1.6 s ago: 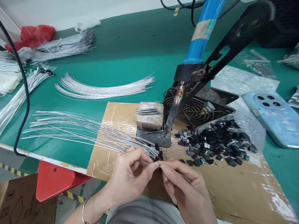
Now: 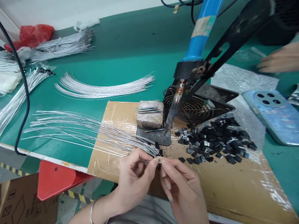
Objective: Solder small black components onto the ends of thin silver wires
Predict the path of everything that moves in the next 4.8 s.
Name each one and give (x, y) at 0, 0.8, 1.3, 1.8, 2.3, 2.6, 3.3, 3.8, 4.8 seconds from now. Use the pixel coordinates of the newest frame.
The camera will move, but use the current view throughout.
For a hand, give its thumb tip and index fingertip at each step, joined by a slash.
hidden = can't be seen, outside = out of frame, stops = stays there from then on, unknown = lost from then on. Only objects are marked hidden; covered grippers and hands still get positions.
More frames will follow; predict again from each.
length of solder wire: (183, 178) (187, 179) (185, 178) (190, 178) (192, 179) (197, 178) (195, 182) (195, 185) (195, 180)
left hand: (154, 159)/(151, 168) (155, 158)/(152, 167) (153, 156)/(152, 165) (156, 159)/(155, 168) (157, 160)/(154, 171) (157, 165)/(155, 174) (157, 162)/(154, 171) (153, 160)/(155, 167) (152, 163)/(154, 170)
right hand: (162, 162)/(156, 161) (167, 163)/(158, 157) (162, 162)/(158, 158) (169, 162)/(160, 155) (165, 162)/(158, 163) (164, 163)/(161, 168) (171, 165)/(161, 163) (163, 166)/(160, 161) (167, 166)/(161, 165)

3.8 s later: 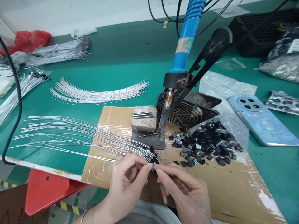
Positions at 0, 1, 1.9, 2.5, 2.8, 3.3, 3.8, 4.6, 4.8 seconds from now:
length of solder wire: (187, 189) (187, 183) (241, 198) (212, 199) (199, 199) (205, 200) (200, 192) (192, 180) (191, 182)
small black component: (176, 163) (176, 163) (176, 163) (177, 163) (178, 163) (180, 162) (186, 164) (161, 159) (160, 160)
left hand: (147, 165)/(150, 172) (147, 168)/(149, 175) (145, 160)/(147, 161) (148, 160)/(150, 165) (146, 159)/(149, 165) (146, 157)/(148, 163) (148, 158)/(149, 163) (154, 162)/(155, 168) (154, 162)/(155, 167)
right hand: (157, 171)/(155, 166) (161, 171)/(155, 170) (206, 170)/(198, 166) (177, 167)/(180, 162) (176, 166)/(179, 162) (184, 170)/(183, 163) (192, 176)/(190, 167) (163, 159)/(162, 160) (162, 158)/(161, 160)

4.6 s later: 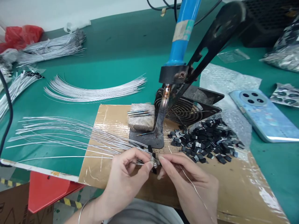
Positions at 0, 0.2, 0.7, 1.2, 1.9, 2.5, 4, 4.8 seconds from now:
thin silver wire pair: (83, 157) (84, 157) (84, 156) (85, 153) (85, 146) (86, 142) stops
length of solder wire: (191, 182) (190, 184) (188, 184) (180, 170) (183, 171) (188, 164) stops
small black component: (157, 161) (156, 162) (156, 161) (158, 159) (155, 143) (156, 137) stops
left hand: (151, 163)/(152, 169) (152, 162)/(153, 168) (151, 161)/(152, 168) (152, 159)/(152, 163) (151, 145)/(151, 149) (152, 138)/(152, 141) stops
right hand: (160, 159)/(159, 161) (160, 159)/(159, 161) (159, 159)/(157, 162) (181, 161)/(172, 149) (167, 154)/(173, 170) (170, 145)/(176, 162) stops

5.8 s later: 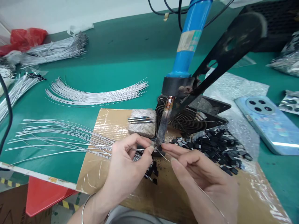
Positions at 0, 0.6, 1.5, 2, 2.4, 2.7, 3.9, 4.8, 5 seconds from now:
thin silver wire pair: (83, 150) (82, 150) (81, 150) (82, 150) (81, 150) (81, 150) (80, 150) (78, 152) (76, 151)
length of solder wire: (192, 179) (191, 179) (189, 182) (187, 185) (186, 186) (186, 185) (185, 185) (235, 177) (241, 175)
small black component: (159, 149) (158, 148) (158, 149) (158, 149) (158, 149) (158, 149) (158, 150) (153, 153) (150, 154)
left hand: (153, 148)/(153, 153) (152, 148)/(154, 153) (151, 148)/(153, 153) (151, 148)/(153, 153) (151, 149)/(154, 153) (151, 149)/(154, 153) (151, 150)/(154, 156) (147, 153)/(147, 158) (142, 153)/(143, 158)
right hand: (171, 156)/(176, 174) (172, 157)/(177, 174) (168, 160)/(173, 173) (168, 164)/(171, 175) (166, 166)/(170, 174) (166, 166)/(169, 173) (165, 164)/(168, 171) (221, 162)/(208, 163) (268, 175)/(220, 161)

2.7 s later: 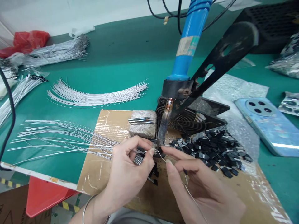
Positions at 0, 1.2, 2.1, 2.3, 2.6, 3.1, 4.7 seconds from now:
length of solder wire: (186, 186) (185, 186) (235, 178) (241, 177) (239, 182) hidden (185, 210)
small black component: (158, 150) (159, 151) (154, 154) (151, 155) (150, 156) (150, 156) hidden
left hand: (152, 149)/(155, 154) (152, 151)/(155, 156) (147, 153)/(148, 158) (142, 154)/(144, 159) (134, 155)/(140, 153) (113, 103)/(117, 108) (118, 168)/(113, 171)
right hand: (166, 167)/(169, 173) (166, 165)/(169, 172) (221, 163)/(209, 164) (269, 176)/(221, 162) (254, 175)/(221, 172) unknown

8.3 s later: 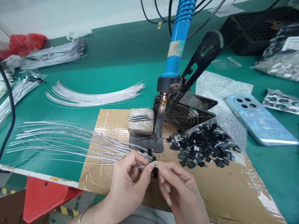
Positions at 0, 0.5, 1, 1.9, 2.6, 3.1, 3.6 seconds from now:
length of solder wire: (182, 181) (182, 178) (181, 179) (182, 178) (200, 186) (211, 181) (212, 181)
small black component: hidden hidden (173, 148) (173, 148) (173, 148) (175, 152) (173, 156)
left hand: (149, 163)/(147, 172) (149, 160)/(147, 166) (150, 162)/(148, 170) (149, 163)/(147, 171) (147, 159)/(148, 162) stops
right hand: (161, 167)/(154, 168) (163, 164)/(155, 162) (159, 166)/(154, 165) (161, 165)/(156, 166) (173, 155)/(173, 149) (176, 157)/(177, 157) (172, 163)/(175, 156)

